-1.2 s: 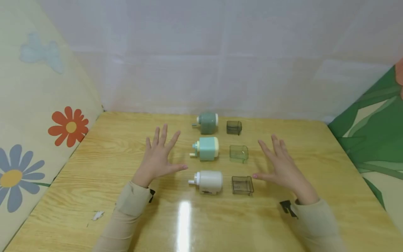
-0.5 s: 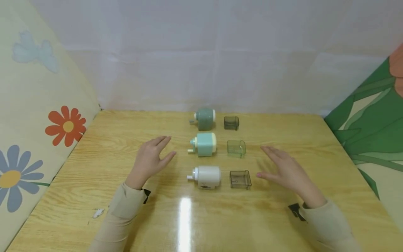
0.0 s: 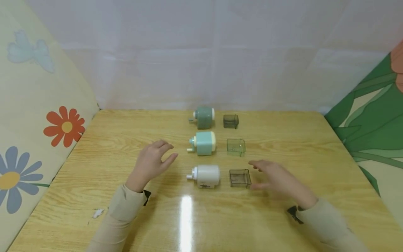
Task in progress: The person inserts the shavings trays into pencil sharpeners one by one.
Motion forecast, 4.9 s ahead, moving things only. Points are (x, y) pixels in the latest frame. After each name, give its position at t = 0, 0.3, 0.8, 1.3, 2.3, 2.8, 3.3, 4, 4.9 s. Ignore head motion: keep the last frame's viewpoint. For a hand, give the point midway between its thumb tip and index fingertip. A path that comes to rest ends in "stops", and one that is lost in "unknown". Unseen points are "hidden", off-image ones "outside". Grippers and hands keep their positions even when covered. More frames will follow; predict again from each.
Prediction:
smoky gray transparent shavings tray: (240, 178) (240, 178) (239, 179) (239, 179) (239, 179) (238, 179) (237, 179) (233, 180) (231, 182)
left hand: (183, 152) (186, 153) (195, 159) (211, 165) (214, 174) stops
right hand: (258, 176) (253, 180) (253, 180) (252, 180) (252, 180) (252, 180) (250, 180) (247, 181) (243, 183)

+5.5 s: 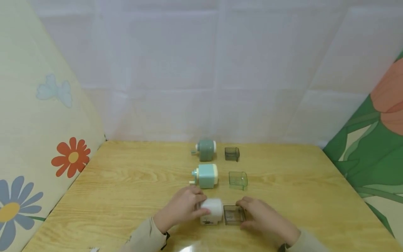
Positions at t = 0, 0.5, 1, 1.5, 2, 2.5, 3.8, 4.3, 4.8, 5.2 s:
smoky gray transparent shavings tray: (234, 215) (233, 215) (231, 215) (229, 216) (228, 216) (227, 213) (225, 212) stops
right hand: (247, 216) (245, 216) (243, 216) (240, 217) (240, 216) (239, 214) (231, 214) (235, 212) (233, 213) (231, 214)

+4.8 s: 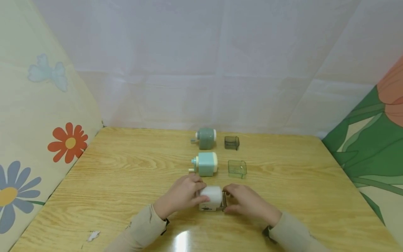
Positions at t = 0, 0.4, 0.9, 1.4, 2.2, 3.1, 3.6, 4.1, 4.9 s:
left hand: (216, 194) (216, 195) (216, 195) (216, 194) (210, 174) (209, 156) (215, 158) stops
right hand: (231, 202) (229, 203) (226, 204) (223, 203) (246, 172) (248, 169) (248, 169) (247, 168) (244, 168)

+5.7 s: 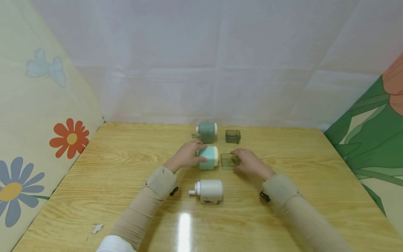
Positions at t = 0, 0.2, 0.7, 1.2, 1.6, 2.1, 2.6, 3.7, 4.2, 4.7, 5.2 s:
light green transparent shavings tray: (230, 162) (229, 162) (227, 162) (224, 161) (223, 161) (222, 162) (222, 162) (221, 160) stops
right hand: (241, 161) (240, 161) (237, 161) (233, 161) (231, 161) (227, 161) (227, 162) (224, 162) (223, 162) stops

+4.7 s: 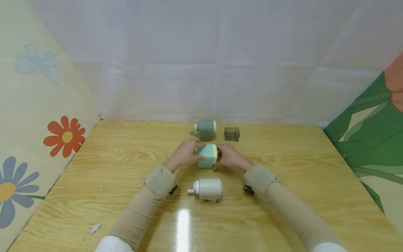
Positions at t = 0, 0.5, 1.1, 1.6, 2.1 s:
left hand: (215, 152) (215, 152) (216, 151) (211, 143) (208, 127)
right hand: (219, 160) (219, 159) (220, 158) (226, 153) (237, 143)

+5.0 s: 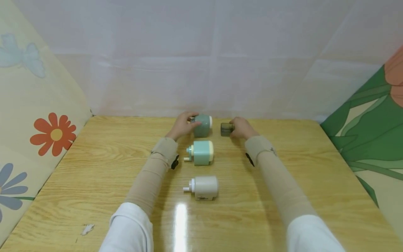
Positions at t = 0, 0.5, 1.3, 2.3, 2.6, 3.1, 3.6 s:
small dark green transparent shavings tray: (227, 130) (224, 130) (219, 130) stops
right hand: (239, 130) (236, 129) (230, 129) (225, 129) stops

